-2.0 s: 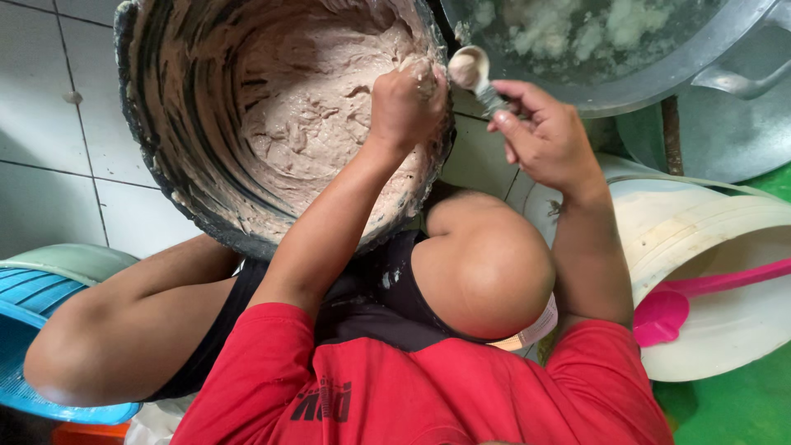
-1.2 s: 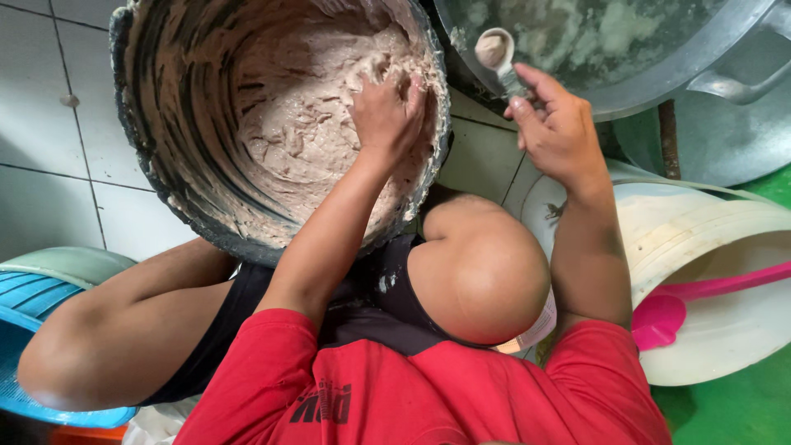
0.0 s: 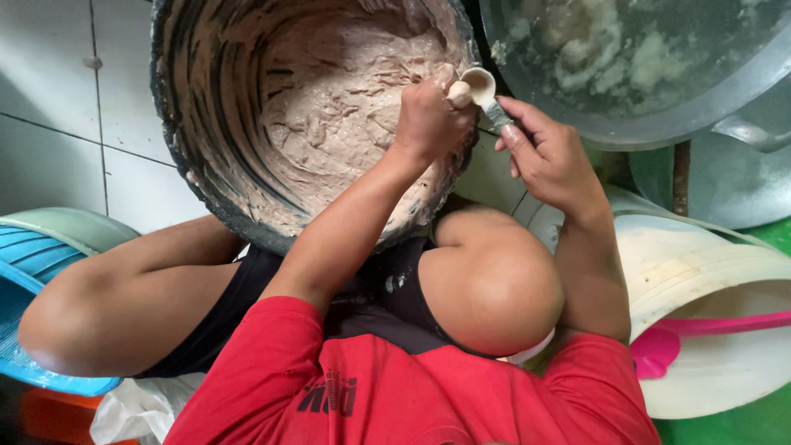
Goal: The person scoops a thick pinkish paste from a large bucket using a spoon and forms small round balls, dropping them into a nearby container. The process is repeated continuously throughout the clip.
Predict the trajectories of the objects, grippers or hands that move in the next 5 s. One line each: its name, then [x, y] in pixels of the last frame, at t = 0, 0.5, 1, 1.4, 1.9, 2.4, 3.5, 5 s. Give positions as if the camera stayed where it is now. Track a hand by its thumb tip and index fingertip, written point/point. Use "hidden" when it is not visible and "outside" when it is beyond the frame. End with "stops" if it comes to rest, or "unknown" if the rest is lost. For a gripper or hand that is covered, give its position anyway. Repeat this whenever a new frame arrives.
small scoop spoon with wrapped handle: [489, 105] outside [585, 14] [481, 102] [556, 67] [510, 88] [529, 60] [474, 108]
left hand: [473, 93]/[458, 84] [303, 68]/[269, 77] [454, 71]/[440, 81] [462, 80]/[455, 74] [470, 76]/[458, 79] [454, 84]/[436, 75] [464, 73]/[451, 79] [463, 88]/[460, 84]
right hand: [511, 131]/[501, 104] [566, 32]/outside [574, 51]/[584, 34] [499, 125]/[494, 95] [553, 100]/[560, 67] [524, 123]/[520, 90] [537, 86]/[543, 44] [494, 131]/[484, 108]

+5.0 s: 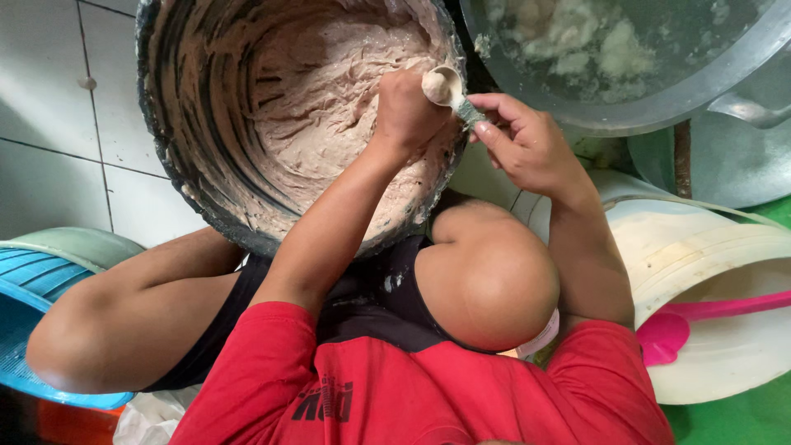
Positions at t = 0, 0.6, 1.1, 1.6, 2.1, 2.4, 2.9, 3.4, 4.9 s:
small scoop spoon with wrapped handle: [460, 104] [471, 90] [521, 25] [458, 97] [557, 17] [462, 90] [536, 4] [460, 102] [569, 58]
left hand: [449, 85]/[445, 81] [453, 72]/[443, 71] [437, 68]/[428, 70] [444, 79]/[442, 73] [439, 65]/[431, 74] [448, 78]/[444, 66] [433, 65]/[424, 68] [455, 86]/[449, 79] [430, 62]/[422, 85]
right hand: [481, 126]/[470, 103] [493, 112]/[484, 83] [537, 51]/[543, 14] [477, 116]/[465, 90] [554, 50]/[562, 12] [481, 116]/[471, 83] [530, 25]/outside [478, 125]/[466, 98] [571, 95]/[578, 71]

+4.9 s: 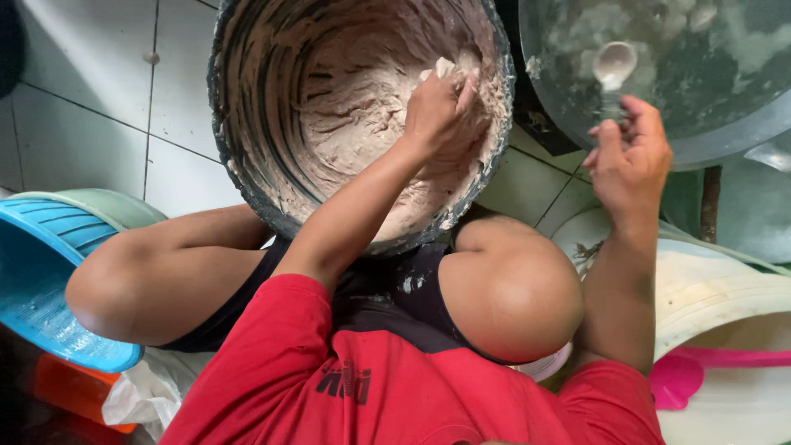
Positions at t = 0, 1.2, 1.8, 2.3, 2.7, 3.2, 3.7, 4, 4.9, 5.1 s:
small scoop spoon with wrapped handle: [612, 88] [545, 115] [595, 105] [594, 90] [512, 127] [605, 101] [523, 124] [609, 82] [518, 130] [595, 108]
left hand: [475, 77]/[463, 98] [504, 106]/[490, 102] [488, 114]/[467, 84] [495, 98]/[480, 108] [498, 111]/[491, 102] [499, 103]/[486, 110] [482, 115]/[458, 104] [467, 109]/[440, 86] [497, 114]/[489, 111] [498, 105]/[488, 112]
right hand: [610, 123]/[619, 101] [553, 151]/[555, 118] [591, 124]/[614, 88] [592, 122]/[599, 103] [526, 154]/[526, 119] [603, 128]/[617, 95] [537, 155]/[532, 130] [613, 109]/[627, 83] [535, 157]/[530, 138] [593, 126]/[605, 102]

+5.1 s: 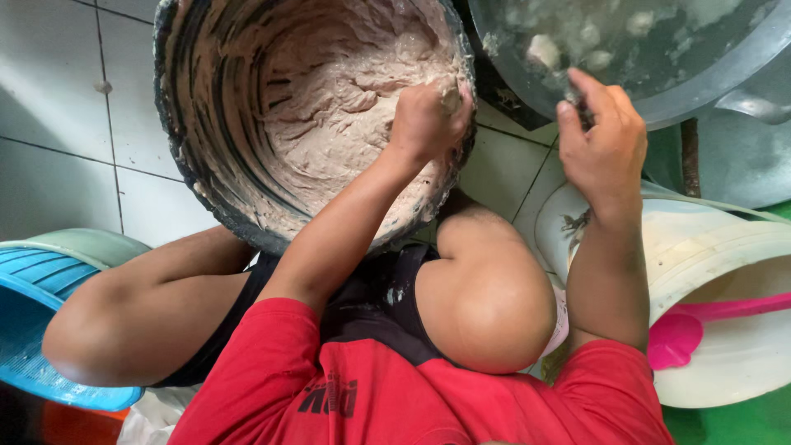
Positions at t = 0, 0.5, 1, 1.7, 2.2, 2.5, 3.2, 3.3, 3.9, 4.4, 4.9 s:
small scoop spoon with wrapped handle: [562, 80] [491, 110] [489, 109] [520, 92] [549, 61] [578, 55] [514, 87] [554, 66] [528, 80] [475, 113] [551, 58]
left hand: [465, 89]/[457, 98] [455, 99]/[445, 92] [461, 94]/[449, 94] [468, 91]/[455, 94] [440, 49]/[400, 30] [447, 63]/[438, 69] [466, 80]/[462, 83] [467, 78]/[459, 81] [450, 86]/[431, 98] [462, 97]/[459, 90] [463, 82]/[457, 83]
right hand: [563, 99]/[572, 72] [506, 141]/[499, 111] [504, 139]/[501, 106] [533, 122]/[529, 90] [554, 90]/[564, 55] [575, 88]/[586, 61] [526, 115]/[528, 82] [555, 98]/[563, 65] [534, 113]/[538, 80] [492, 137]/[484, 109] [551, 83]/[563, 51]

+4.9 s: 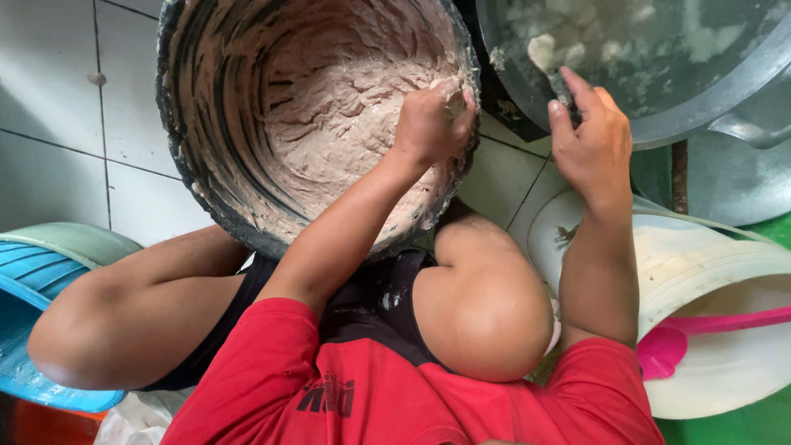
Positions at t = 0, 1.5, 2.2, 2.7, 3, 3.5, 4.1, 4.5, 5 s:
small scoop spoon with wrapped handle: [555, 77] [491, 108] [485, 116] [543, 82] [486, 116] [547, 75] [523, 87] [484, 115] [546, 74]
left hand: [468, 95]/[461, 96] [467, 93]/[453, 89] [472, 102]/[462, 95] [454, 94]/[441, 99] [462, 99]/[452, 98] [465, 90]/[458, 98] [450, 93]/[433, 102] [462, 95]/[451, 97] [462, 90]/[456, 100]
right hand: [555, 101]/[567, 70] [504, 138]/[505, 112] [502, 143]/[494, 112] [545, 106]/[556, 69] [501, 143]/[494, 111] [548, 105]/[557, 60] [532, 121]/[532, 88] [498, 142]/[495, 109] [546, 97]/[556, 61]

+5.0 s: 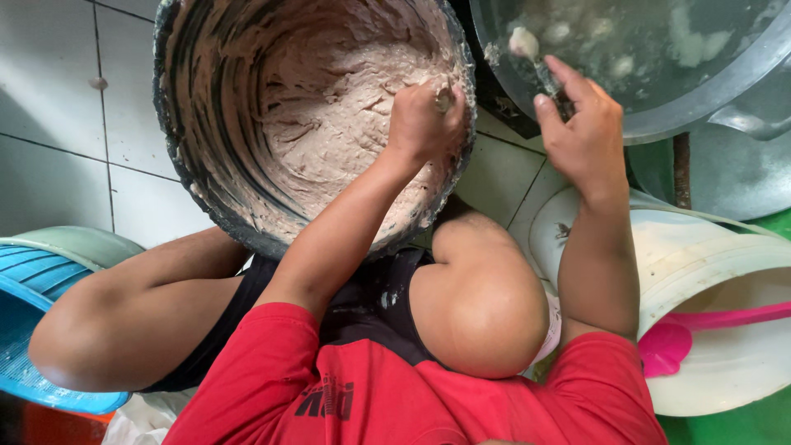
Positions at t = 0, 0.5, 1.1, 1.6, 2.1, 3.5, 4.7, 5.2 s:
small scoop spoon with wrapped handle: [541, 70] [475, 106] [531, 68] [489, 102] [474, 112] [519, 81] [504, 92] [477, 116]
left hand: [458, 88]/[453, 99] [454, 90]/[451, 68] [450, 83]/[439, 95] [459, 87]/[455, 93] [465, 102]/[459, 94] [462, 82]/[449, 90] [460, 89]/[454, 95] [467, 104]/[462, 92]
right hand: [541, 93]/[551, 57] [493, 129]/[477, 107] [538, 94]/[542, 79] [501, 130]/[497, 104] [484, 140]/[480, 108] [528, 108]/[531, 66] [516, 121]/[511, 90] [495, 137]/[483, 113]

